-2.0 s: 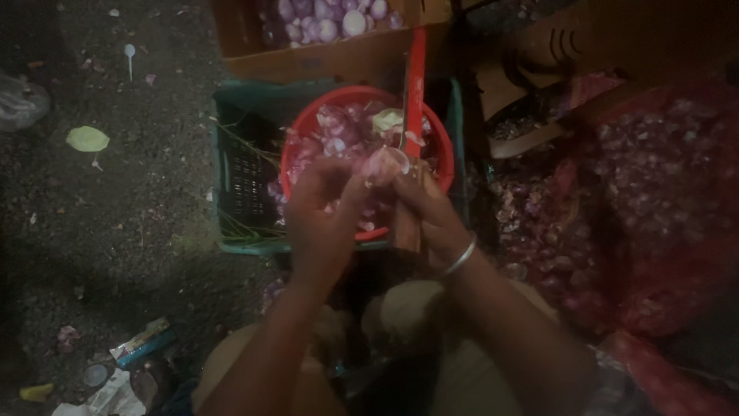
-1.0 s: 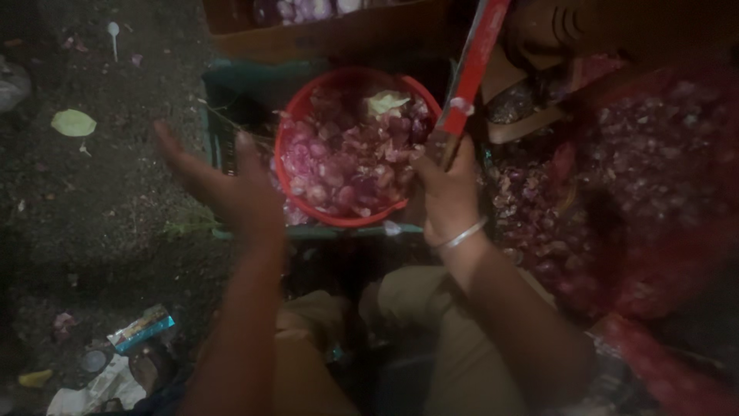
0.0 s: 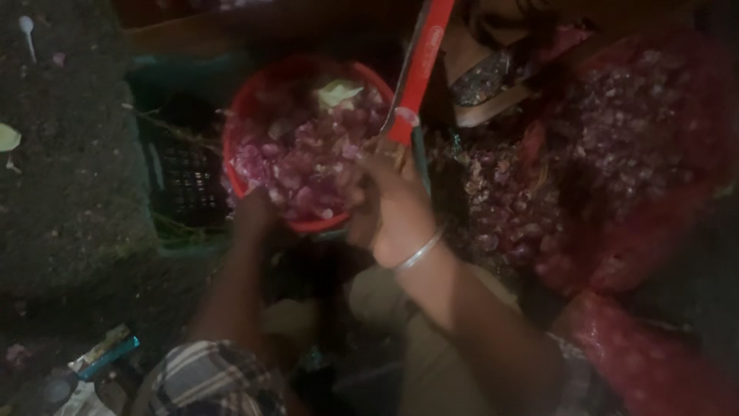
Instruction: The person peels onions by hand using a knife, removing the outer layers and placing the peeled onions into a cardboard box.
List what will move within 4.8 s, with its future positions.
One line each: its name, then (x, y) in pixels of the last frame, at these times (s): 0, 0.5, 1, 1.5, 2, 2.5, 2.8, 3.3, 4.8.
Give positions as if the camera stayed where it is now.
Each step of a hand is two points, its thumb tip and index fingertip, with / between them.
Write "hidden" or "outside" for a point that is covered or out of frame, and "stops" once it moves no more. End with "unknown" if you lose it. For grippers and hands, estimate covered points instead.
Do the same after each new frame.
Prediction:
long red knife with wooden handle: (408, 106) (392, 111) (388, 110) (387, 114) (392, 115) (388, 116) (385, 113) (389, 112) (205, 132)
left hand: (284, 213)/(269, 202) (273, 192)/(274, 190) (308, 175)/(269, 139) (292, 185)/(277, 170) (215, 166)/(166, 180) (281, 188)/(276, 170) (302, 214)/(270, 191) (231, 183)/(200, 185) (126, 171)/(214, 127)
right hand: (361, 157)/(374, 142) (351, 158)/(359, 150) (351, 156)/(359, 150) (353, 157)/(361, 148) (355, 157)/(363, 147) (351, 156)/(361, 146) (350, 157)/(360, 147) (351, 161)/(363, 145) (289, 219)/(271, 196)

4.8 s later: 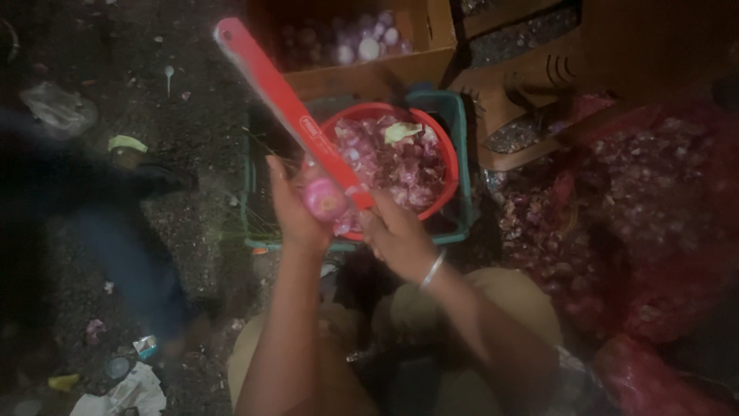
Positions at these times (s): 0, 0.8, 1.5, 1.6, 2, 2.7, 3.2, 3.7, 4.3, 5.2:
long red knife with wooden handle: (321, 144) (320, 142) (320, 155) (320, 156) (337, 155) (319, 165) (340, 164) (330, 169) (330, 191) (374, 158)
red onion: (324, 200) (325, 201) (328, 206) (328, 206) (335, 195) (328, 200) (339, 189) (336, 201) (306, 170) (317, 181)
left hand: (264, 162)/(323, 142) (261, 162)/(333, 157) (262, 172)/(316, 149) (260, 174)/(318, 152) (289, 174)/(313, 154) (263, 167)/(319, 155) (291, 179)/(330, 163) (300, 158)/(337, 157) (272, 160)/(300, 146) (333, 180)/(330, 162)
right hand: (366, 216)/(353, 197) (364, 215)/(367, 196) (355, 229)/(351, 212) (353, 229)/(350, 224) (359, 224)/(350, 224) (352, 229)/(344, 226) (357, 224)/(350, 233) (355, 218)/(342, 225) (352, 235)/(343, 245) (386, 203)/(374, 217)

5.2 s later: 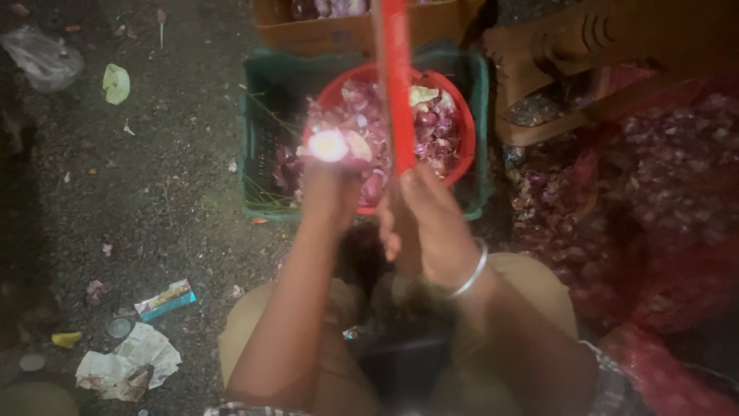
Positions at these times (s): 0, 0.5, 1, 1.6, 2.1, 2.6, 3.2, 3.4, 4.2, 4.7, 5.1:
long red knife with wooden handle: (400, 121) (418, 111) (448, 110) (479, 102) (467, 103) (501, 83) (293, 112) (381, 92) (396, 115) (393, 115) (487, 113)
red onion: (330, 147) (368, 168) (385, 155) (390, 170) (381, 165) (348, 151) (315, 161) (327, 174) (361, 189) (363, 194) (367, 184)
left hand: (348, 146)/(346, 127) (374, 153)/(382, 144) (381, 148)/(376, 155) (388, 164)/(396, 148) (382, 156)/(381, 148) (361, 147)/(352, 146) (246, 113)/(325, 139) (259, 117)/(341, 152) (323, 113)/(371, 164) (327, 115)/(375, 177) (337, 116)/(387, 164)
right hand: (410, 174)/(394, 188) (379, 187)/(412, 147) (394, 169)/(421, 146) (419, 151)/(443, 131) (413, 157)/(432, 134) (431, 148)/(451, 130) (361, 208)/(360, 175) (383, 174)/(402, 145) (383, 197)/(406, 149) (388, 195)/(409, 158) (431, 160)/(466, 129)

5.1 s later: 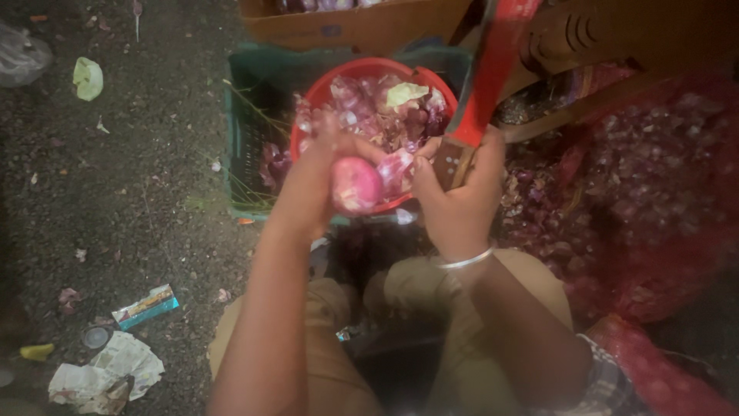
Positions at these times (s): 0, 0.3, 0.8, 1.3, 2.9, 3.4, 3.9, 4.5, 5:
long red knife with wooden handle: (476, 110) (512, 104) (417, 115) (454, 96) (417, 136) (417, 139) (418, 134) (395, 77) (412, 83)
red onion: (356, 185) (366, 183) (384, 153) (406, 121) (382, 148) (382, 150) (381, 146) (362, 174) (336, 164)
left hand: (322, 114)/(375, 163) (365, 149)/(385, 152) (370, 141)/(384, 124) (477, 296)/(475, 272) unknown
right hand: (420, 159)/(455, 127) (444, 149)/(487, 114) (381, 179)/(402, 150) (409, 145)/(427, 120) (390, 168)/(402, 151) (386, 168)/(401, 150) (386, 168)/(392, 155) (371, 198)/(402, 126) (397, 163)/(405, 135)

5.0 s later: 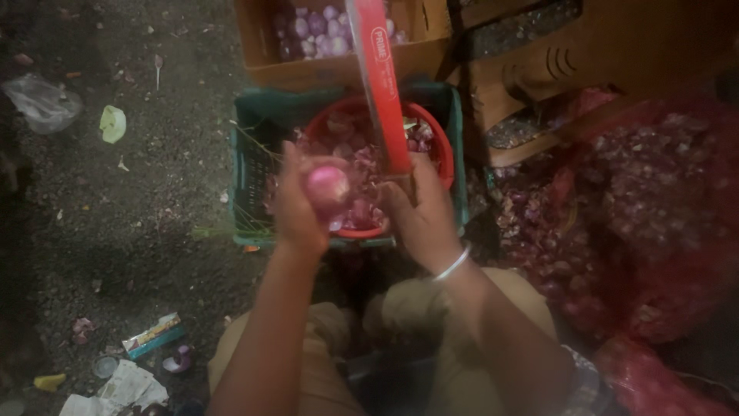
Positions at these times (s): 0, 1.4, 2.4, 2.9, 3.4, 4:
long red knife with wooden handle: (388, 116) (326, 141) (307, 162) (307, 173) (328, 159) (329, 152)
red onion: (327, 188) (324, 197) (294, 191) (297, 183) (330, 186) (336, 180)
left hand: (279, 147)/(333, 163) (252, 147)/(324, 126) (221, 157)/(300, 155) (234, 170)/(299, 150) (273, 155)/(320, 146) (307, 149)/(350, 160)
right hand: (379, 186)/(387, 161) (366, 209)/(364, 200) (342, 235)/(343, 205) (336, 236)/(331, 223) (345, 220)/(340, 222) (357, 210)/(344, 199)

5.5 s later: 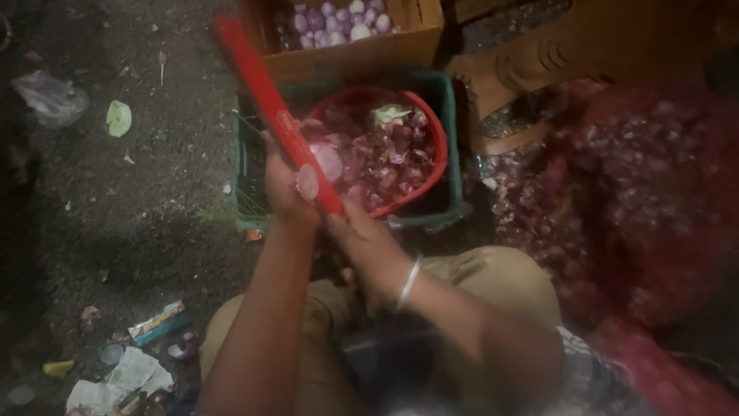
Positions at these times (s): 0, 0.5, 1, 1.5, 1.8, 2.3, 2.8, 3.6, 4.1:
long red knife with wooden handle: (300, 156) (301, 163) (295, 160) (337, 129) (354, 121) (386, 108) (372, 112) (351, 117) (371, 114)
red onion: (323, 162) (334, 160) (322, 153) (256, 161) (255, 154) (279, 161) (352, 175) (355, 168) (368, 174)
left hand: (260, 133)/(300, 125) (253, 140)/(296, 132) (255, 137)/(281, 127) (249, 147)/(235, 148) (272, 144)/(244, 140) (282, 140)/(283, 146) (320, 140)/(357, 170) (362, 167)/(372, 171) (362, 166)/(377, 182)
right hand: (332, 220)/(321, 207) (331, 223)/(325, 192) (328, 224)/(318, 200) (365, 191)/(376, 155) (372, 184)/(390, 149) (375, 177)/(385, 162) (358, 196)/(367, 157) (371, 188)/(382, 157) (378, 177)/(388, 155)

